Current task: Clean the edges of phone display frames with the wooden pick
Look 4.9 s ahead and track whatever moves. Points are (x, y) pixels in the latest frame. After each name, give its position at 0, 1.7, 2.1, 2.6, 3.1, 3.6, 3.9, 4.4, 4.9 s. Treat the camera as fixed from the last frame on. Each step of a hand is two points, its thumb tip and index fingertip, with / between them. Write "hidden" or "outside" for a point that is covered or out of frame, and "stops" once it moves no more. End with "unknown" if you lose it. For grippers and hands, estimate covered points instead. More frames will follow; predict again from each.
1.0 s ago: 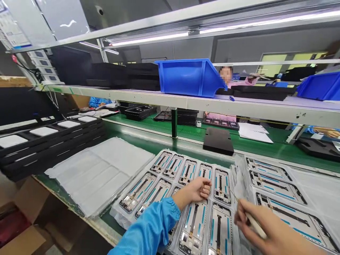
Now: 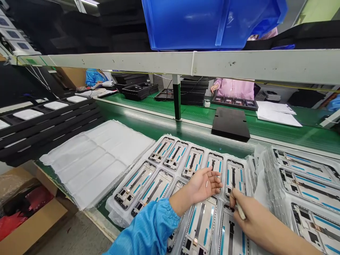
wooden pick: (239, 207) (264, 187) (254, 192) (243, 199) (232, 205) (217, 190) (214, 190) (218, 190) (228, 182)
phone display frame with blue strips: (233, 235) (236, 220) (224, 168) (229, 166) (226, 164) (229, 163) (227, 163) (227, 162) (212, 167)
left hand: (211, 168)/(218, 174) (214, 170)/(221, 175) (217, 178)/(218, 166) (209, 162)/(210, 159) (207, 160)/(212, 161) (207, 160)/(216, 167) (210, 160)/(216, 169) (207, 157)/(211, 164) (209, 162)/(204, 163)
right hand: (238, 210)/(233, 209) (239, 184)/(252, 188) (236, 160)/(247, 165) (239, 160)/(244, 163) (225, 193)/(228, 204) (213, 185)/(211, 192) (210, 184)/(208, 191) (209, 185)/(215, 193) (216, 176)/(223, 184)

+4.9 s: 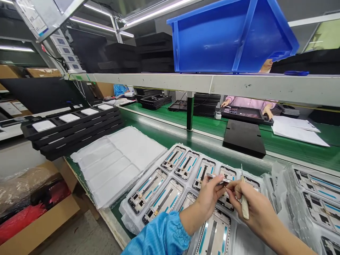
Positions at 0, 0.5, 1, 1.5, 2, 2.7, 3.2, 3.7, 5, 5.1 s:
wooden pick: (244, 198) (246, 197) (244, 197) (244, 197) (243, 197) (245, 192) (246, 189) (245, 190) (232, 195) (238, 194)
left hand: (223, 175)/(217, 176) (223, 175)/(219, 179) (227, 180)/(220, 180) (227, 180)/(221, 180) (227, 179)/(221, 181) (224, 176)/(220, 180) (224, 178)/(223, 178) (224, 177)/(222, 176) (205, 167)/(223, 174) (206, 167)/(224, 174)
right hand: (231, 191)/(239, 200) (234, 189)/(243, 201) (234, 189)/(241, 201) (233, 189)/(240, 201) (232, 189)/(239, 201) (232, 188)/(241, 196) (229, 185)/(242, 192) (230, 187)/(242, 193) (233, 193)/(222, 181) (233, 192)/(222, 177)

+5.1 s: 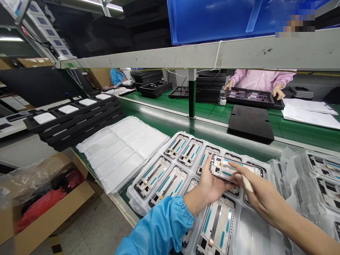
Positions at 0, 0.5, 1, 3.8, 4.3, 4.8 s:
wooden pick: (245, 181) (243, 177) (240, 180) hidden hidden outside
right hand: (240, 179)/(227, 164) (235, 178)/(231, 179) (233, 180)/(229, 182) unknown

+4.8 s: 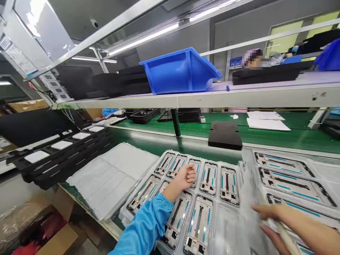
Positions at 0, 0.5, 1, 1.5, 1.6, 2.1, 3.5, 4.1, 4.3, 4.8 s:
wooden pick: (284, 236) (207, 199) (206, 196) (206, 195) (204, 197) (202, 187) (210, 166) (190, 179) (191, 179) (195, 173)
phone display frame with blue strips: (199, 225) (199, 225) (199, 225) (199, 225) (199, 225) (194, 224) (201, 162) stops
left hand: (194, 166)/(191, 168) (193, 167)/(189, 171) (193, 167)/(189, 170) (193, 167)/(189, 170) (193, 166)/(189, 170) (193, 167)/(190, 170) (186, 158)/(192, 161) (186, 158)/(193, 165) stops
right hand: (248, 219)/(240, 210) (211, 205)/(200, 199) (208, 203)/(201, 198) (206, 200)/(201, 196) (206, 200)/(201, 199) (192, 193)/(197, 190) (198, 169)/(201, 166) (186, 177)/(188, 182) (188, 178)/(187, 180) (191, 174)/(191, 178)

